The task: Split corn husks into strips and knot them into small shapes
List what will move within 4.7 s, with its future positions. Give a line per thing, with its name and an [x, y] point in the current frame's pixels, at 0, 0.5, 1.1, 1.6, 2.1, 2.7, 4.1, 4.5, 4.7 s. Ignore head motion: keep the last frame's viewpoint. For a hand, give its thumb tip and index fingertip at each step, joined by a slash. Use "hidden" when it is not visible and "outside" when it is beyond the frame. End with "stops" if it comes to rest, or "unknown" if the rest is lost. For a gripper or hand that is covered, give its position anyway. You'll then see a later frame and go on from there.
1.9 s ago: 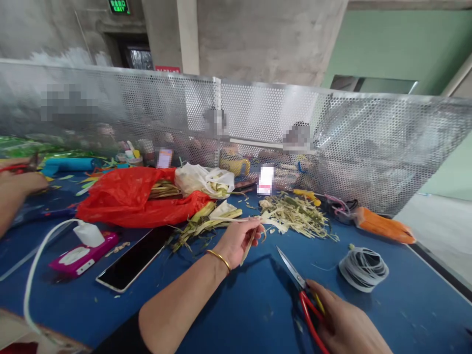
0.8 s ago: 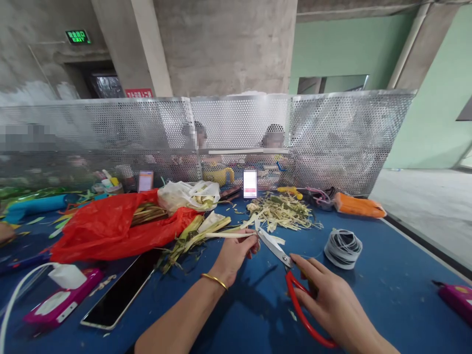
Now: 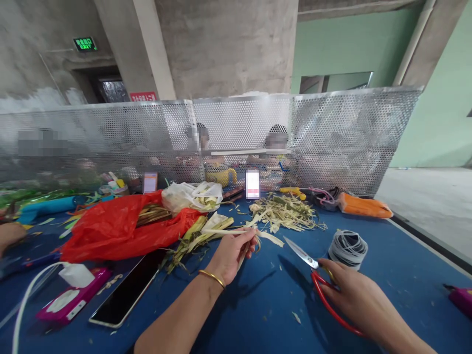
scissors with red and yellow handles: [318, 274] [311, 286] stops
pale knotted corn husk strip: [253, 232] [258, 239] [264, 251] [268, 262] [272, 261] [268, 246] [268, 248] [263, 248] [267, 251]
left hand: [259, 232]/[257, 236] [264, 235]/[262, 246] [272, 245]/[269, 254] [279, 261]/[274, 272] [276, 253]/[275, 271] [273, 249]/[274, 244] [271, 242]/[270, 248] [269, 244]/[266, 248] [276, 251]/[267, 248]
right hand: [323, 281]/[314, 264] [269, 249]/[272, 250] [281, 242]/[274, 238] [280, 254]/[267, 249] [279, 242]/[280, 247] [277, 252]/[274, 252] [274, 245]/[276, 247] [272, 259]/[261, 258] [275, 250]/[269, 253]

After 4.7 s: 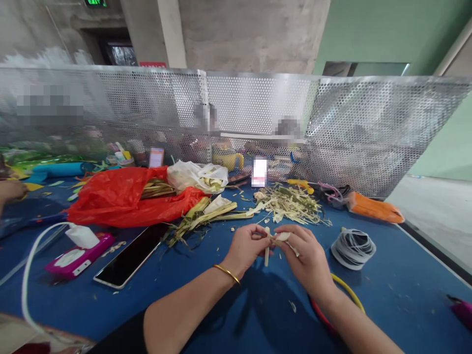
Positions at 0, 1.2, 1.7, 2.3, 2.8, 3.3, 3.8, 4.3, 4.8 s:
pale knotted corn husk strip: [271, 239] [276, 239] [275, 243] [276, 246] [276, 248] [277, 251] [285, 268] [284, 265] [275, 256]
left hand: [280, 241]/[271, 237] [276, 241]/[267, 236] [276, 247]/[270, 242] [279, 251]/[270, 245] [279, 253]/[272, 243] [286, 263]/[278, 251] [288, 275]/[285, 274] [289, 269]/[288, 277] [288, 261]/[285, 268]
right hand: [280, 239]/[273, 242] [284, 234]/[285, 249] [281, 243]/[289, 257] [281, 249]/[290, 262] [282, 248]/[291, 261] [280, 250]/[289, 264] [275, 250]/[282, 258] [285, 228]/[287, 239] [280, 237]/[282, 243]

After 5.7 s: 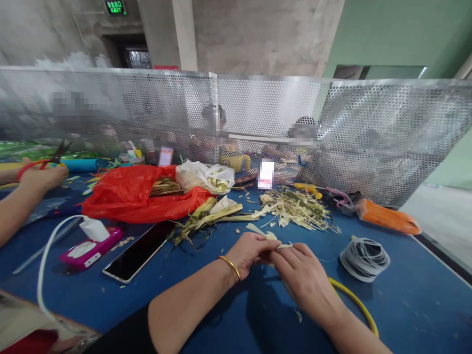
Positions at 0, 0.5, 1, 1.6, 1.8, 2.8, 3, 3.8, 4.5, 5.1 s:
pale knotted corn husk strip: [271, 241] [274, 241] [269, 243] [283, 277] [284, 281] [290, 280] [284, 268] [277, 242] [278, 244] [274, 245]
left hand: [286, 245]/[277, 250] [287, 241]/[277, 240] [286, 243]/[277, 245] [301, 284]/[285, 284] [299, 291]/[282, 282] [302, 275]/[299, 291] [293, 260]/[290, 273] [281, 241]/[285, 246] [289, 251]/[282, 247] [283, 243]/[277, 248]
right hand: [275, 261]/[270, 263] [280, 272]/[265, 260] [283, 251]/[285, 263] [281, 263]/[278, 259] [274, 266]/[273, 263] [287, 244]/[291, 254] [286, 242]/[287, 256] [300, 251]/[290, 244] [276, 272]/[271, 279] [280, 256]/[283, 270]

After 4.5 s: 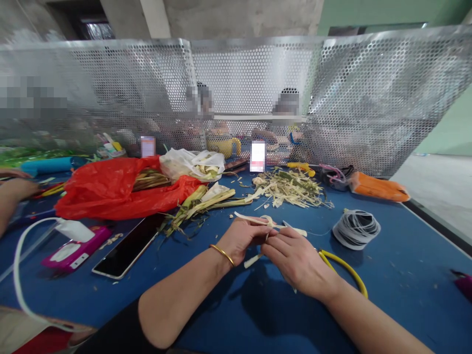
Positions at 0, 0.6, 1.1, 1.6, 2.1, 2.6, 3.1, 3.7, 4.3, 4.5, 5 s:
pale knotted corn husk strip: [270, 225] [267, 226] [270, 235] [271, 230] [281, 258] [270, 228] [269, 224] [275, 227] [269, 226] [272, 229] [279, 228]
left hand: [282, 231]/[275, 227] [276, 223]/[270, 228] [282, 231]/[275, 239] [276, 228]/[273, 237] [291, 256]/[287, 268] [274, 228]/[277, 231] [279, 226]/[278, 226] [282, 231]/[282, 231] [271, 222]/[267, 221] [280, 230]/[275, 229] [287, 235]/[283, 236]
right hand: [269, 252]/[265, 259] [273, 236]/[277, 249] [278, 228]/[279, 238] [300, 208]/[301, 218] [271, 230]/[274, 238] [281, 231]/[278, 233] [277, 234]/[268, 230] [280, 224]/[282, 233] [277, 235]/[266, 232] [278, 231]/[275, 233] [281, 225]/[290, 236]

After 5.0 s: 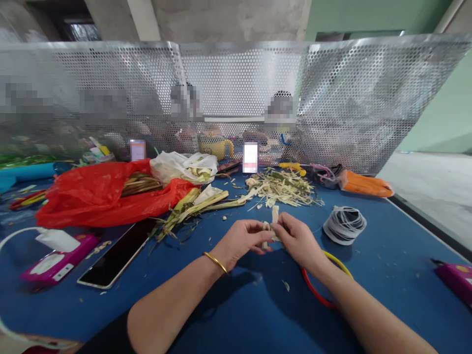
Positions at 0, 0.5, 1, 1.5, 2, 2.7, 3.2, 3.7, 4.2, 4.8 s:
pale knotted corn husk strip: [271, 227] [264, 224] [266, 224] [269, 228] [270, 231] [278, 251] [278, 253] [277, 253] [266, 237] [262, 230]
left hand: [278, 233]/[275, 235] [269, 223]/[263, 222] [269, 225]/[264, 223] [271, 232]/[269, 230] [272, 235]/[270, 244] [275, 257]/[276, 264] [282, 260]/[280, 265] [289, 258]/[281, 263] [282, 237]/[271, 245] [273, 228]/[266, 235]
right hand: [272, 224]/[282, 234] [276, 227]/[273, 223] [274, 219]/[280, 235] [270, 226]/[278, 243] [270, 228]/[276, 242] [270, 226]/[279, 237] [276, 217]/[280, 228] [274, 218]/[277, 228] [274, 218]/[274, 227] [273, 235]/[265, 231]

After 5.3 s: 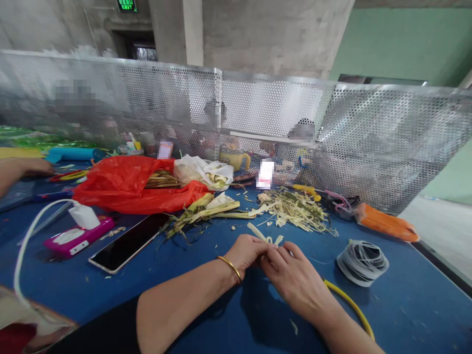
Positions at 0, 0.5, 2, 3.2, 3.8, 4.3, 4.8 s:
pale knotted corn husk strip: [269, 241] [273, 239] [272, 240] [280, 271] [273, 240] [270, 235] [273, 241]
left hand: [286, 249]/[273, 254] [283, 241]/[275, 246] [283, 240]/[274, 242] [293, 273]/[288, 283] [286, 244]/[275, 249] [277, 229]/[275, 239] [284, 246]/[276, 246]
right hand: [267, 266]/[262, 263] [276, 259]/[266, 261] [281, 241]/[280, 257] [282, 245]/[287, 259] [276, 252]/[283, 271] [284, 252]/[271, 243] [277, 259]/[267, 263]

